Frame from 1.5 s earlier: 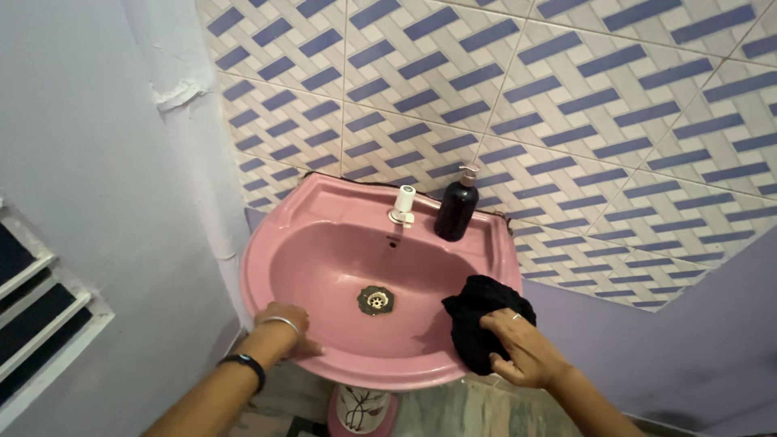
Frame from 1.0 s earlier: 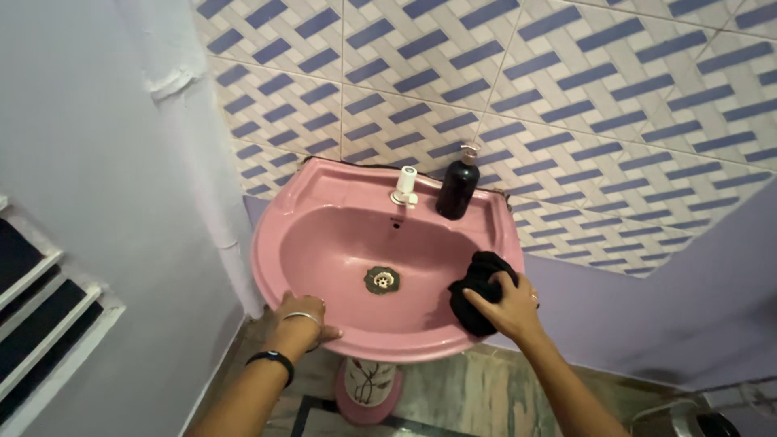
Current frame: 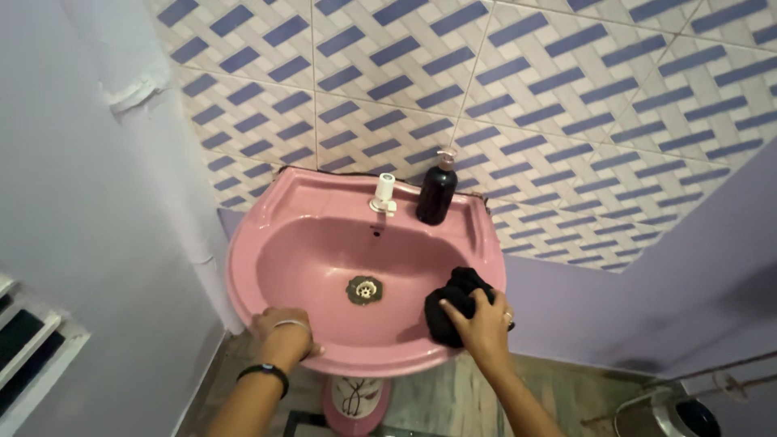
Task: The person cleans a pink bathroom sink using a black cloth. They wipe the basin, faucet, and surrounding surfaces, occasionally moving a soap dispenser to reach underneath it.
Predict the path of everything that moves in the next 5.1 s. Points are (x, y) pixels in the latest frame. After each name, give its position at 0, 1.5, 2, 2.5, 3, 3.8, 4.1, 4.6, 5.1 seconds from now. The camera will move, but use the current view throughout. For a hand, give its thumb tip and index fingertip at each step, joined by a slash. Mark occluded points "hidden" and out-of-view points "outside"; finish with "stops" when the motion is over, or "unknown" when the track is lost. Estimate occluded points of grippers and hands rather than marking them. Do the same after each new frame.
black cloth: (461, 308) (459, 220) (461, 222) (428, 230) (403, 227) (456, 241) (486, 224) (459, 217) (456, 221)
dark soap dispenser bottle: (437, 191) (451, 171) (438, 154) (403, 159) (383, 172) (415, 180) (422, 189) (418, 195) (414, 200)
left hand: (321, 350)/(296, 329) (448, 196)/(415, 168) (432, 169)/(393, 143) (406, 173)/(368, 146) (392, 185)/(354, 158) (426, 186)/(392, 159) (434, 194)/(402, 167) (430, 200)/(399, 173) (427, 204)/(396, 176)
right hand: (445, 305)/(472, 294) (463, 212)/(468, 204) (449, 235)/(458, 204) (422, 262)/(414, 223) (404, 251)/(392, 218) (449, 254)/(459, 237) (475, 226)/(485, 216) (447, 230)/(463, 191) (449, 236)/(462, 199)

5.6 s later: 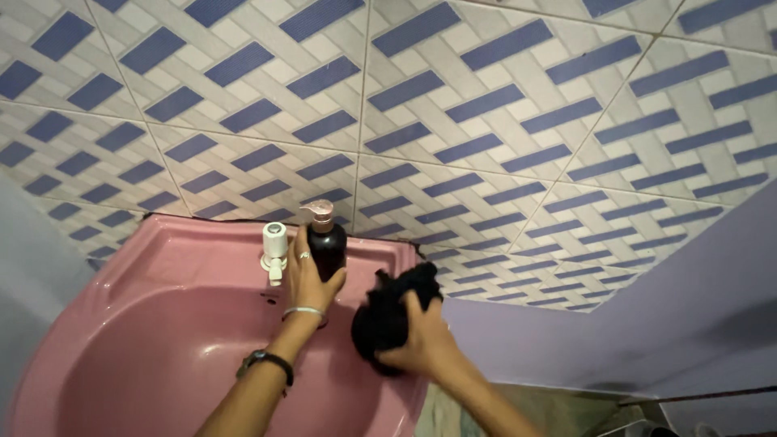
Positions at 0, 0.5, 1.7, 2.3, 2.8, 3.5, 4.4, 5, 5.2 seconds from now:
black cloth: (391, 319) (402, 325) (426, 319) (407, 327) (400, 331) (400, 281) (397, 372) outside outside
left hand: (345, 271)/(300, 224) (386, 314)/(383, 289) (414, 338)/(409, 310) (406, 336)/(386, 299) (361, 352)/(369, 300) (331, 379)/(342, 344) outside outside/(230, 423) outside/(230, 424)
right hand: (382, 360)/(405, 296) (386, 363)/(399, 295) (467, 296)/(462, 283) (401, 313)/(406, 285) (369, 368)/(407, 293) (381, 283)/(402, 248) (380, 414)/(385, 355) outside outside

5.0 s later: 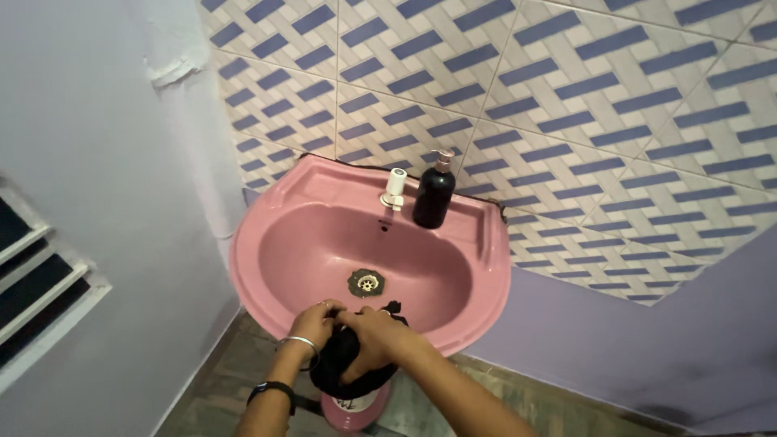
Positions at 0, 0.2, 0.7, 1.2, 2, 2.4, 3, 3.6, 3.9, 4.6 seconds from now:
black cloth: (352, 356) (357, 355) (442, 349) (473, 292) (430, 337) (351, 344) (347, 344) (467, 301) (472, 305) (426, 333)
left hand: (327, 321)/(340, 309) (329, 323)/(341, 309) (347, 337)/(336, 323) (337, 339)/(330, 323) (350, 319)/(346, 314) (323, 286)/(339, 285) (331, 289)/(336, 287) (334, 313)/(334, 313) (324, 313)/(334, 316) (348, 305)/(349, 307)
right hand: (348, 385)/(337, 325) (361, 377)/(340, 327) (464, 364)/(412, 333) (511, 298)/(452, 289) (439, 355)/(406, 319) (345, 358)/(337, 296) (352, 360)/(335, 315) (507, 302)/(451, 297) (525, 317)/(451, 296) (445, 355)/(408, 318)

